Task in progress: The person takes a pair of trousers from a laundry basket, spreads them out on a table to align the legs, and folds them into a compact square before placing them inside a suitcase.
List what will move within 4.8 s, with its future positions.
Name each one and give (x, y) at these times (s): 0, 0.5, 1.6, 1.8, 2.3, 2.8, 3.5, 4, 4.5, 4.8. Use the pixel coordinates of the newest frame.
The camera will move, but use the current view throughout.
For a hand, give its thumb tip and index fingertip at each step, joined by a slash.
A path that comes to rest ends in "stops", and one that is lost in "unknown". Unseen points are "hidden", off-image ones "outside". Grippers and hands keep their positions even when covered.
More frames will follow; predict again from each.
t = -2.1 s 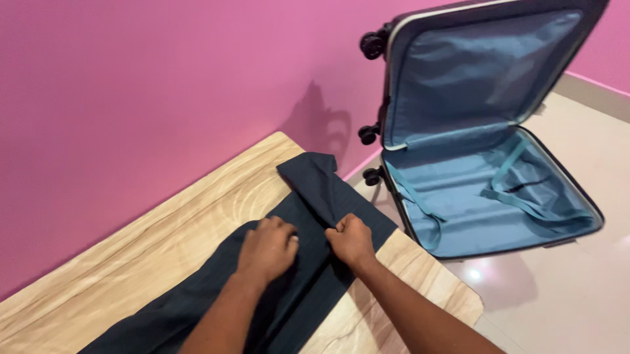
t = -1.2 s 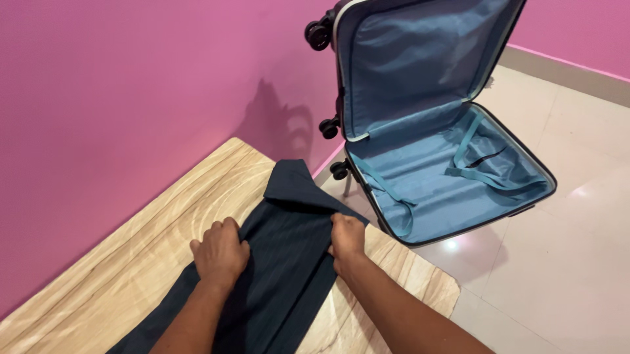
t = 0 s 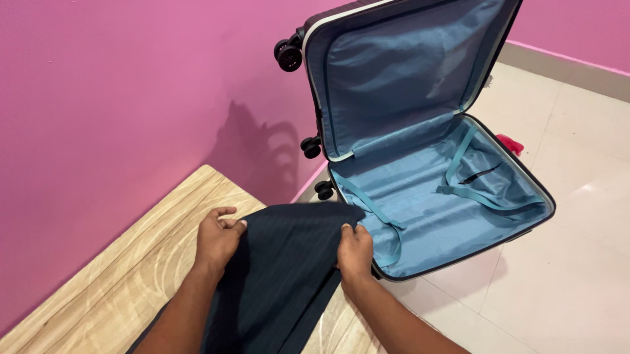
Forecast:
dark navy pinstriped trousers: (266, 295) (228, 338) outside outside outside outside outside outside outside outside
left hand: (243, 223)/(231, 210) (271, 283)/(254, 289) outside outside outside outside outside outside outside outside
right hand: (345, 224)/(338, 234) (303, 280)/(308, 289) outside outside outside outside outside outside outside outside

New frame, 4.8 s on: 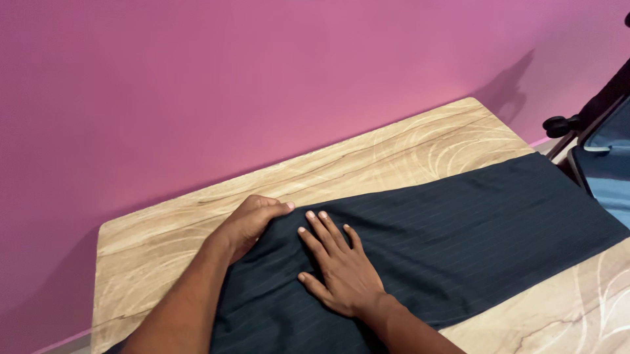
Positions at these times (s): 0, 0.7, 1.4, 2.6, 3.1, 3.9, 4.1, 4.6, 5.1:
dark navy pinstriped trousers: (379, 261) (375, 263) (342, 251) (367, 244) (384, 238) (409, 222) (406, 226) (412, 224) (440, 212)
left hand: (293, 209)/(283, 222) (311, 239)/(315, 221) (321, 237)/(307, 195) (360, 227)/(345, 199) (402, 216)/(384, 188) (419, 211)/(410, 185) (404, 218)/(395, 191) (442, 217)/(430, 186) (534, 209)/(512, 176)
right hand: (301, 275)/(303, 228) (306, 276)/(310, 237) (358, 244)/(367, 202) (401, 224)/(402, 192) (454, 219)/(452, 185) (440, 224)/(432, 191) (443, 223)/(440, 190) (467, 223)/(463, 190) (554, 188)/(594, 190)

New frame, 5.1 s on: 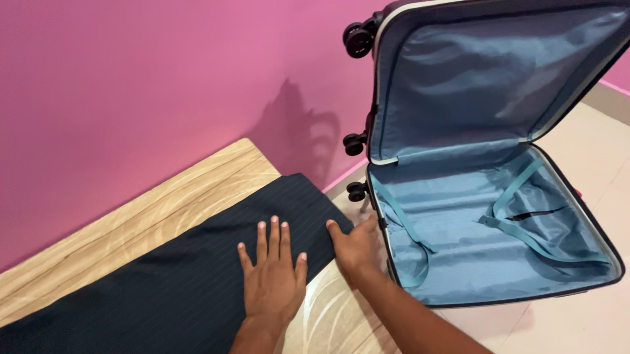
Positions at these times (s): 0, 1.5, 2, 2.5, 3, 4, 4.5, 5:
dark navy pinstriped trousers: (197, 290) outside outside outside outside outside outside outside
left hand: (303, 255)/(284, 222) outside outside outside outside outside outside (78, 282)/(81, 263)
right hand: (330, 222)/(373, 211) outside outside outside outside/(129, 316) outside/(99, 327) outside/(99, 317) (88, 330)/(98, 274)

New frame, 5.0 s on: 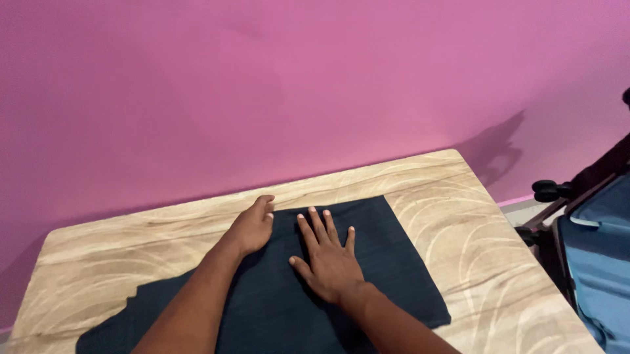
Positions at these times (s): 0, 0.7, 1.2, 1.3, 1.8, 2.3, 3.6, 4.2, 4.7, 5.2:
dark navy pinstriped trousers: (281, 285) (282, 281) (278, 289) (279, 291) (268, 292) (228, 323) (199, 309) (200, 318) (277, 286) (485, 289)
left hand: (272, 215)/(272, 199) (280, 206)/(266, 208) (297, 255)/(289, 244) (296, 262)/(286, 245) (279, 305)/(270, 278) (180, 346)/(176, 319) (121, 335)/(123, 339) (143, 326)/(142, 336) (222, 268)/(230, 270) (427, 238)/(419, 236)
right hand: (291, 260)/(302, 217) (294, 256)/(306, 219) (323, 250)/(329, 211) (339, 252)/(348, 215) (398, 257)/(411, 252) (266, 274)/(282, 260) outside (248, 288)/(261, 298) (329, 273)/(328, 269) (583, 332)/(567, 323)

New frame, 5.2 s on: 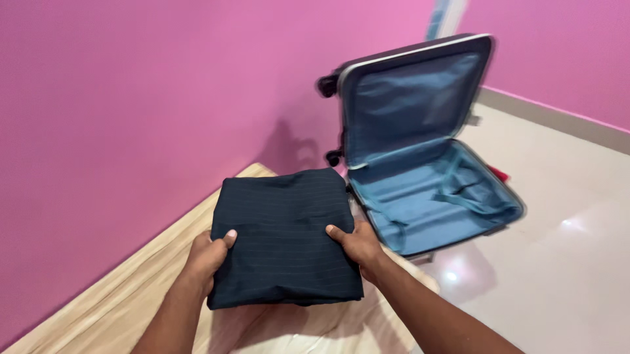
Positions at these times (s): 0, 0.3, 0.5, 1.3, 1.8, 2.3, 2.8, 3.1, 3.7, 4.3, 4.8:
dark navy pinstriped trousers: (283, 239) (371, 202) (395, 193) (403, 199) (407, 201) (410, 202) (405, 203) (414, 199) (411, 209) (411, 201) (416, 200)
left hand: (234, 232)/(236, 234) (325, 184)/(323, 188) (351, 176)/(350, 180) (382, 176)/(378, 169) (388, 183)/(388, 180) (375, 195)/(368, 179) (369, 199)/(356, 200) (388, 181)/(384, 195) (369, 208)/(353, 204) (374, 185)/(374, 190) (358, 207)/(363, 200)
right hand: (330, 227)/(332, 229) (413, 203)/(410, 206) (433, 200)/(431, 203) (409, 221)/(413, 232) (416, 223)/(421, 232) (394, 224)/(397, 224) (383, 223)/(388, 210) (376, 210)/(395, 193) (386, 211)/(400, 197) (374, 198)/(394, 193) (393, 199)/(403, 191)

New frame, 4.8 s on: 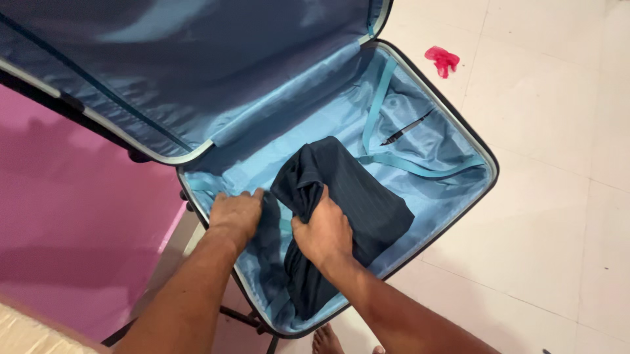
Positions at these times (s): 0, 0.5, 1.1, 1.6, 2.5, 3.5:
dark navy pinstriped trousers: (340, 216) (334, 221) (324, 233) (329, 246) (313, 221) (318, 227)
light blue suitcase strap: (283, 224) (210, 215) (176, 290) (186, 199) stops
left hand: (250, 218)/(258, 198) (217, 203)/(212, 222) (171, 236)/(164, 225) (228, 234)/(221, 231) (254, 212)/(242, 197) (283, 252)/(278, 223)
right hand: (297, 218)/(315, 192) (286, 238)/(309, 190) (222, 350)/(179, 317) (290, 289)/(282, 261) (328, 276)/(317, 231) (333, 293)/(322, 247)

